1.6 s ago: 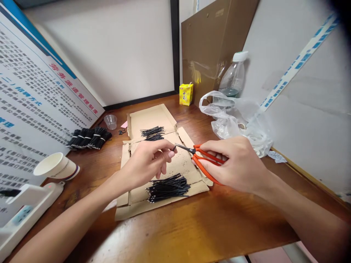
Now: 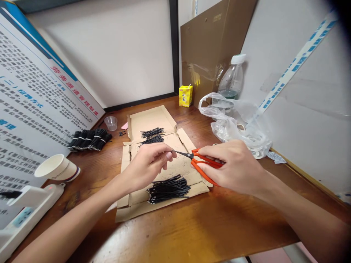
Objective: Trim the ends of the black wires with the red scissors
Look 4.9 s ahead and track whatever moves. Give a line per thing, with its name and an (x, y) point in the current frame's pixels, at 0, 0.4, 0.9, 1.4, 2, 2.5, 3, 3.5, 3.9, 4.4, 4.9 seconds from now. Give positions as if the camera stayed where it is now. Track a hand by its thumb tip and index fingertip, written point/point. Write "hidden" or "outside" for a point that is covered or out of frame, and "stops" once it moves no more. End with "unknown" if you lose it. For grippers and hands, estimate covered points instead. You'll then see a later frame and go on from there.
left hand: (171, 153)/(175, 162) (170, 153)/(174, 162) (172, 154)/(176, 163) (171, 154)/(175, 163) (170, 153)/(174, 163) (170, 154)/(175, 163) (170, 153)/(174, 164) (172, 154)/(176, 165) (180, 164)/(177, 180) (180, 165)/(177, 180) (176, 164)/(176, 179)

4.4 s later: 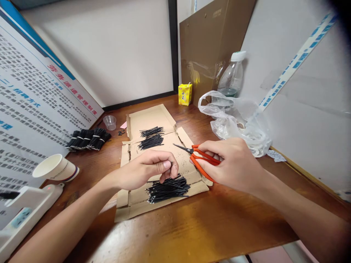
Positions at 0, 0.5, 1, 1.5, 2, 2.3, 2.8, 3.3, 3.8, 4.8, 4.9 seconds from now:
red scissors: (196, 155) (196, 155) (196, 157) (196, 159) (194, 162) (194, 162) (195, 161) (196, 163) (196, 162) (196, 155) (196, 155)
left hand: (179, 164)/(176, 179) (175, 164)/(175, 179) (172, 162)/(172, 175) (168, 155)/(171, 167) (170, 156)/(172, 168) (170, 157)/(172, 167) (172, 156)/(174, 168) (170, 157)/(173, 168) (171, 156)/(173, 168) (175, 161)/(167, 168) (175, 168)/(169, 166)
right hand: (199, 155)/(198, 157) (199, 156)/(197, 157) (201, 157)/(198, 159) (200, 159)/(197, 161) (197, 162)/(195, 164) (196, 162)/(196, 164) (197, 161)/(197, 165) (197, 163)/(198, 166) (197, 163)/(197, 165) (199, 156)/(201, 162) (199, 156)/(202, 162)

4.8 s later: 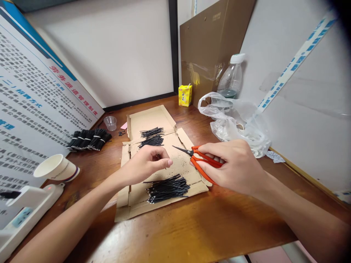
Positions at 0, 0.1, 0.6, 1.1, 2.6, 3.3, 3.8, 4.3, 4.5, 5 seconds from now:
red scissors: (196, 156) (196, 156) (197, 154) (195, 160) (196, 155) (195, 156) (196, 155) (197, 158) (195, 161) (193, 162)
short black wire: hidden hidden (166, 165) (169, 154) hidden hidden hidden hidden hidden hidden
left hand: (175, 162)/(168, 168) (175, 168)/(169, 166) (172, 170)/(168, 165) (172, 160)/(171, 162) (158, 146)/(158, 146) (173, 181)/(173, 182) (176, 185)/(173, 187) (168, 156)/(171, 159) (168, 155)/(169, 162) (169, 157)/(170, 163)
right hand: (198, 157)/(201, 162) (199, 157)/(202, 162) (199, 155)/(200, 158) (198, 162)/(196, 163) (197, 156)/(197, 158) (196, 156)/(198, 160) (197, 156)/(201, 162) (200, 160)/(198, 162) (197, 161)/(195, 163) (194, 162)/(190, 162)

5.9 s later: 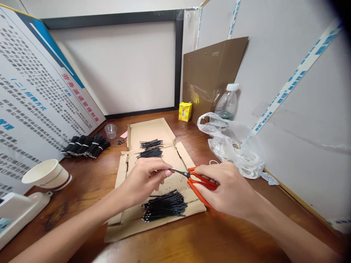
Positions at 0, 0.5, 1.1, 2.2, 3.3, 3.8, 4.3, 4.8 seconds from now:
short black wire: hidden hidden hidden (168, 187) (168, 174) stops
left hand: (171, 171)/(173, 179) (167, 168)/(170, 171) (156, 157)/(158, 161) (165, 185)/(165, 190) (171, 179)/(166, 179) (172, 180)/(167, 181) stops
right hand: (196, 178)/(193, 180) (196, 175)/(195, 178) (194, 175)/(193, 177) (191, 176)/(194, 181) (191, 185)/(190, 186) (192, 186)/(198, 192) (193, 185)/(198, 191) (193, 185)/(196, 189)

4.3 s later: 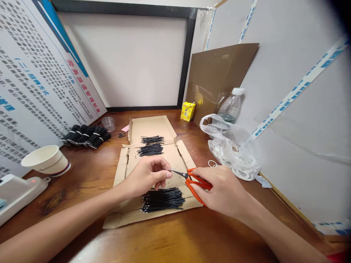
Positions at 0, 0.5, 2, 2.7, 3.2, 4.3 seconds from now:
left hand: (173, 174)/(168, 173) (172, 173)/(169, 174) (172, 173)/(171, 176) (171, 173)/(172, 176) (156, 155)/(158, 157) (165, 172)/(164, 178)
right hand: (192, 180)/(196, 186) (193, 180)/(195, 184) (192, 181)/(192, 181) (193, 178)/(195, 183) (193, 175)/(190, 175) (195, 173)/(195, 175)

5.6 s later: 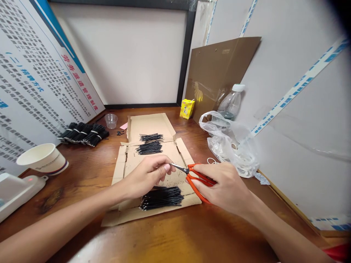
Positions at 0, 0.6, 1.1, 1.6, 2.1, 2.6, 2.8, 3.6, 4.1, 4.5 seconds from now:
right hand: (194, 175)/(198, 183) (194, 175)/(193, 178) (194, 177)/(192, 179) (194, 176)/(197, 182) (194, 177)/(194, 182) (194, 176)/(197, 183) (194, 178)/(193, 179) (193, 177)/(196, 183) (193, 177)/(199, 185) (194, 177)/(193, 178)

